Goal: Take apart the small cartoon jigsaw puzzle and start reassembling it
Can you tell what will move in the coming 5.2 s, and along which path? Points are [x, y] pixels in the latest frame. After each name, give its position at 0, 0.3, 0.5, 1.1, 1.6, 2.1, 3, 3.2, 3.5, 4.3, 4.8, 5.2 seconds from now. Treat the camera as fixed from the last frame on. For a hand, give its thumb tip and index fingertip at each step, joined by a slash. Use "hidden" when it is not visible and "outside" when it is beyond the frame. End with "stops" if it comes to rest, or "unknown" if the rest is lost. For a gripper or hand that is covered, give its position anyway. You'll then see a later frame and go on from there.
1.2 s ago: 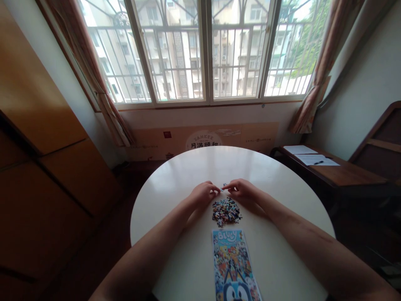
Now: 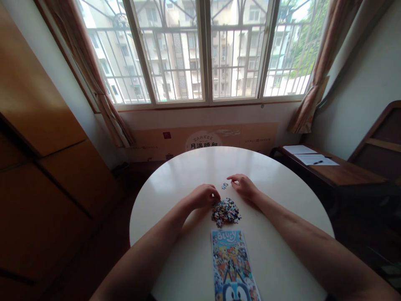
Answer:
small blue patterned jigsaw piece: hidden hidden hidden hidden hidden [220, 199] [216, 194] [220, 193] [223, 190] [228, 188] stops
small pale blue jigsaw piece: hidden hidden hidden hidden hidden hidden hidden hidden hidden [222, 200] [211, 183] [199, 183]
left hand: [216, 200]/[221, 202] [217, 201]/[221, 202] [218, 200]/[222, 202] [219, 201]/[221, 202] [220, 202]/[224, 202] [219, 199]/[220, 199] [209, 192]/[213, 192] [213, 193]/[217, 195] [216, 194]/[222, 191] [222, 201]/[224, 200] [209, 186]/[211, 185] [194, 183]/[197, 180]
right hand: [233, 183]/[226, 180] [233, 183]/[226, 181] [232, 184]/[226, 181] [232, 184]/[226, 182] [232, 184]/[226, 182] [232, 184]/[226, 183] [232, 185]/[226, 185] [231, 186]/[224, 188] [228, 190]/[224, 192] [233, 184]/[227, 186] [235, 180]/[229, 182] [235, 180]/[229, 182]

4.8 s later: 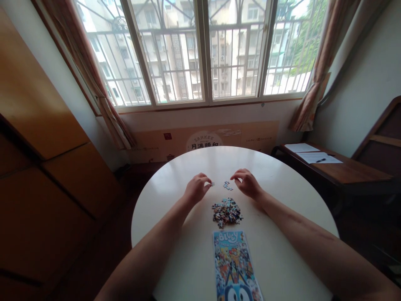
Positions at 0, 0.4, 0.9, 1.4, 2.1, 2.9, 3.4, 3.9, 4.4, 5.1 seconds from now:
small pale blue jigsaw piece: [212, 184] [200, 183] hidden hidden [193, 170] [194, 171] hidden hidden hidden hidden
left hand: [210, 186]/[212, 186] [195, 184]/[198, 181] [206, 187]/[205, 184] [201, 178]/[198, 175] [196, 176]/[193, 171] [197, 178]/[195, 174] [198, 178]/[196, 172] [199, 176]/[196, 172] [194, 171]/[194, 170] [197, 172]/[196, 177]
right hand: [236, 180]/[230, 182] [236, 180]/[230, 183] [235, 181]/[230, 184] [235, 177]/[236, 174] [234, 175]/[235, 172] unknown

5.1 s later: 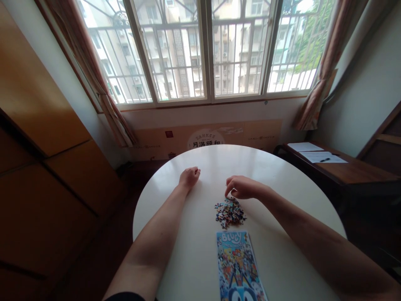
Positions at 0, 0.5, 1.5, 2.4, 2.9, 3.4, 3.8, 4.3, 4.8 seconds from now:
small light blue jigsaw piece: [228, 199] [227, 200] [224, 192] [221, 190] [208, 176] [207, 173] [206, 171] [206, 167] [207, 167]
left hand: [199, 170]/[198, 175] [200, 172]/[199, 177] [214, 181]/[216, 182] [217, 192]/[220, 191] [207, 176]/[206, 175] [216, 180]/[212, 179] [215, 177]/[210, 172] [215, 173]/[209, 169] [216, 173]/[209, 168]
right hand: [235, 192]/[225, 199] [233, 194]/[223, 201] [235, 177]/[229, 178] [244, 173]/[238, 173] [243, 173]/[237, 174] [242, 174]/[236, 175] stops

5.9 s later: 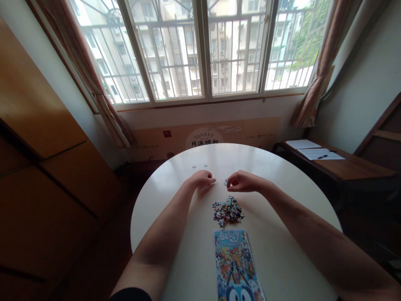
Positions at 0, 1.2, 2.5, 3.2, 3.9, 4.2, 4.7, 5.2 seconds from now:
small sky blue jigsaw piece: hidden hidden [216, 197] [199, 175] [199, 175] [199, 175] [199, 172] [202, 168]
left hand: [215, 182]/[211, 184] [212, 196]/[206, 189] [218, 195]/[208, 193] [196, 171]/[193, 174] [193, 170]/[192, 166] [193, 173]/[196, 173] [201, 172]/[201, 171] [203, 169]/[202, 167]
right hand: [230, 190]/[229, 192] [234, 177]/[227, 179] [240, 174]/[233, 176] [241, 174]/[235, 175] [239, 176]/[233, 177] stops

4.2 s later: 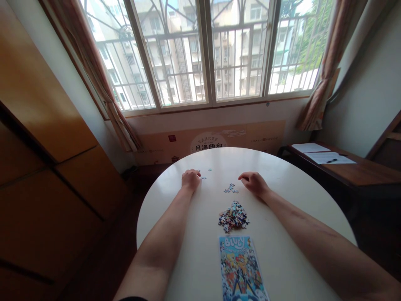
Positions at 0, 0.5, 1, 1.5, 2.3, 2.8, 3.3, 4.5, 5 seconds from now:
small sky blue jigsaw piece: [204, 178] [204, 175] [206, 171] stops
left hand: [197, 176]/[201, 177] [205, 175]/[205, 174] [207, 172]/[206, 171] [207, 173]/[206, 169] [206, 173]/[206, 170] [206, 173]/[206, 170] [206, 173]/[206, 171] [199, 173]/[198, 171] [192, 172]/[193, 171]

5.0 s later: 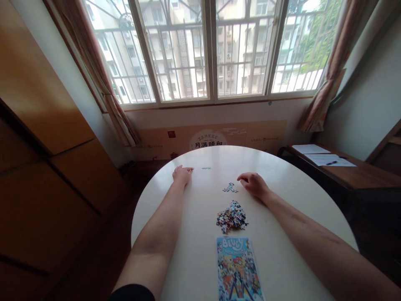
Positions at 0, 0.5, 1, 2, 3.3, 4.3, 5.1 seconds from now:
small blue-grey jigsaw piece: hidden hidden [233, 201] [231, 200] [223, 199] [223, 199] [208, 193]
left hand: [191, 170]/[191, 169] [188, 169]/[190, 167] [193, 167]/[197, 168] [194, 168]/[198, 168] [201, 166]/[206, 165] [217, 202]/[212, 200] [208, 193]/[207, 190]
right hand: [243, 180]/[237, 182] [243, 180]/[237, 181] [236, 200]/[232, 200] [231, 199]/[231, 200] [241, 180]/[232, 179] [248, 177]/[242, 178] [247, 178]/[241, 179]

